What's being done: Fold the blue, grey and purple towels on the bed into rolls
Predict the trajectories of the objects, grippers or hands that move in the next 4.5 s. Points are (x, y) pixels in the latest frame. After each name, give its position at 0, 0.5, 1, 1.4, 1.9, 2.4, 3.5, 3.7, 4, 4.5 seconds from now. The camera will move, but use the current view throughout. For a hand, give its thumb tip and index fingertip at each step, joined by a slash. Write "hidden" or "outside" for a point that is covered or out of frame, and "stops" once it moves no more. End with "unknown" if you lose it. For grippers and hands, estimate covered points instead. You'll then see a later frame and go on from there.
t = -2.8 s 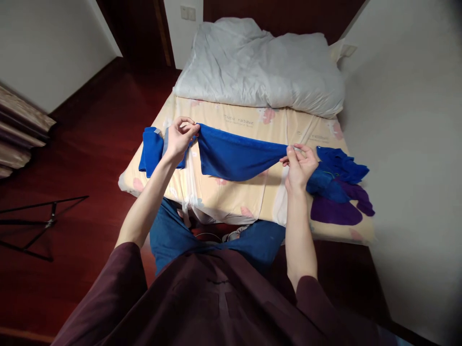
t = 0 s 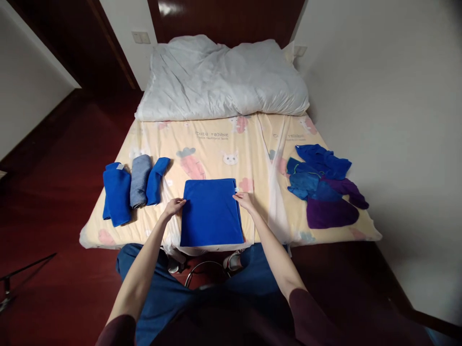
small royal blue square towel: (211, 212) (212, 213) (212, 213) (212, 212) (212, 205) (211, 203) (211, 206) stops
left hand: (189, 200)/(185, 202) (188, 181)/(188, 180) (189, 181)/(189, 181) (191, 183)/(192, 182) (187, 176)/(188, 174) (202, 185)/(199, 176) (191, 236)/(189, 222) (185, 249)/(184, 232) (179, 259)/(181, 243) (186, 243)/(186, 230)
right hand: (231, 195)/(233, 197) (231, 183)/(232, 185) (236, 181)/(236, 182) (233, 182)/(233, 181) (231, 175)/(233, 172) (215, 185)/(215, 177) (229, 227)/(230, 213) (234, 234)/(235, 221) (244, 247)/(244, 233) (239, 238)/(235, 227)

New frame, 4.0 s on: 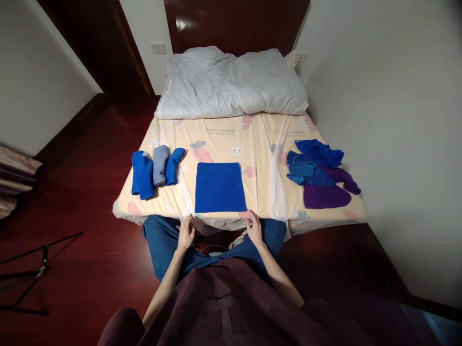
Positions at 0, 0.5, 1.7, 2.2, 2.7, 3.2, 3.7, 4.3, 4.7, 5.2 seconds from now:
left hand: (193, 227)/(195, 215) (198, 214)/(199, 204) (194, 212)/(198, 209) (193, 209)/(199, 204) (193, 208)/(198, 206) (194, 205)/(195, 206) (194, 205)/(195, 206) (195, 203)/(195, 204) (194, 205)/(192, 201) (203, 211)/(204, 201)
right hand: (248, 218)/(248, 208) (243, 212)/(240, 204) (246, 215)/(241, 208) (244, 212)/(240, 209) (245, 212)/(241, 207) (244, 207)/(243, 206) (244, 205)/(245, 206) (244, 205)/(245, 206) (245, 205)/(248, 202) (238, 211)/(233, 203)

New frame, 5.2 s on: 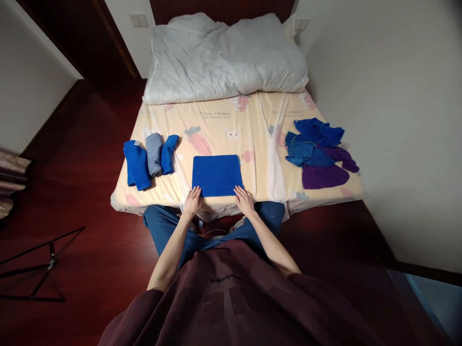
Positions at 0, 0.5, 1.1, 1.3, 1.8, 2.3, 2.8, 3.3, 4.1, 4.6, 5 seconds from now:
small royal blue square towel: (217, 176) (216, 175) (217, 179) (217, 178) (217, 181) (218, 181) (217, 180) (217, 185) (219, 189) (218, 187) (218, 193)
left hand: (201, 199)/(202, 189) (196, 197)/(202, 188) (194, 194)/(195, 191) (194, 193)/(194, 193) (193, 192)/(192, 197) (192, 193)/(193, 191) (195, 199)/(200, 187) (192, 198)/(194, 193) (194, 194)/(192, 190) (200, 200)/(204, 187) (194, 202)/(202, 192)
right hand: (237, 197)/(231, 189) (239, 193)/(233, 186) (246, 197)/(240, 189) (244, 192)/(243, 192) (243, 188)/(247, 196) (247, 188)/(245, 188) (241, 195)/(236, 186) (243, 195)/(242, 191) (247, 190)/(246, 187) (238, 197)/(233, 187) (245, 201)/(237, 191)

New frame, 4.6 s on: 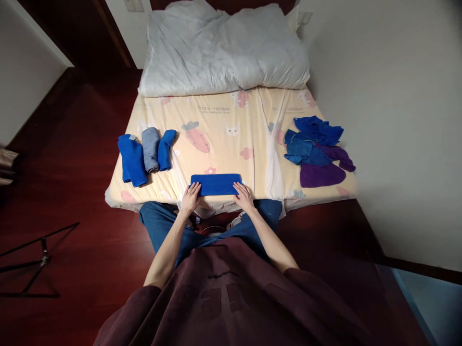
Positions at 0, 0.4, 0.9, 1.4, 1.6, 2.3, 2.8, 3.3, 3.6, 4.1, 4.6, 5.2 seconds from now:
small royal blue square towel: (216, 185) (216, 190) (216, 188) (215, 186) (216, 187) (217, 186) (221, 186) (217, 181) (206, 176) (166, 163) (159, 165) (157, 157)
left hand: (198, 198)/(202, 184) (191, 199)/(200, 189) (192, 192)/(191, 190) (191, 184)/(190, 185) (192, 185)/(189, 182) (199, 196)/(195, 184) (202, 187)/(204, 183) (200, 189)/(206, 181) (197, 190)/(201, 184) (167, 179)/(168, 176) (159, 179)/(159, 174) (171, 207)/(169, 202)
right hand: (236, 195)/(232, 185) (243, 199)/(235, 189) (241, 190)/(241, 191) (240, 184)/(241, 184) (240, 185)/(241, 182) (240, 193)/(243, 184) (239, 185)/(236, 190) (232, 173)/(235, 174) (208, 164)/(211, 157) (150, 154)/(148, 145) (139, 154)/(137, 148) (190, 169)/(201, 153)

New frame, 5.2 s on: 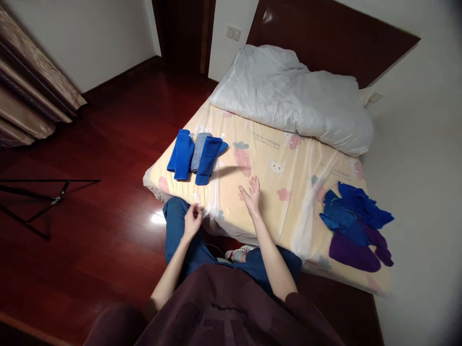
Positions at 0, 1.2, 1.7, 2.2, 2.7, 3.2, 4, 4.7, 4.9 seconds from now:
long teal-blue towel: (342, 221) (342, 221) (343, 218) (342, 217) (330, 226) (277, 233) (272, 241) (252, 237) (249, 237)
left hand: (201, 211)/(199, 205) (224, 247)/(225, 249) (223, 241)/(221, 244) (222, 242)/(220, 244) (231, 240)/(231, 238) (234, 228)/(234, 219) (235, 238)/(234, 239) (220, 226)/(219, 227) (214, 224)/(213, 224)
right hand: (240, 187)/(253, 176) (346, 230)/(343, 227) (347, 223)/(343, 218) (345, 217)/(346, 215) (293, 216)/(291, 210) (242, 236)/(235, 230) (233, 254)/(232, 255) (265, 238)/(259, 229) (264, 235)/(259, 231)

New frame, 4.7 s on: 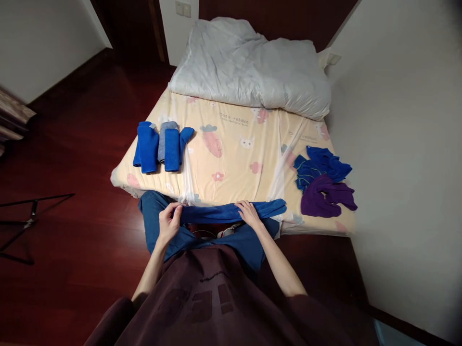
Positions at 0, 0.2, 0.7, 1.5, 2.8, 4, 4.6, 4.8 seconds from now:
long teal-blue towel: (228, 212) (225, 213) (210, 208) (194, 198) (247, 189) (239, 182) stops
left hand: (180, 205)/(184, 207) (174, 204)/(178, 206) (150, 200)/(155, 201) (103, 165)/(113, 166) (175, 141)/(174, 147) (181, 188)/(180, 191) (190, 171)/(191, 173) (194, 155)/(195, 154)
right hand: (240, 211)/(234, 205) (239, 208)/(235, 206) (239, 202)/(237, 202) (259, 209)/(259, 210) (323, 181)/(327, 186) (289, 207)/(290, 211) (288, 197)/(291, 194) (286, 182)/(288, 179)

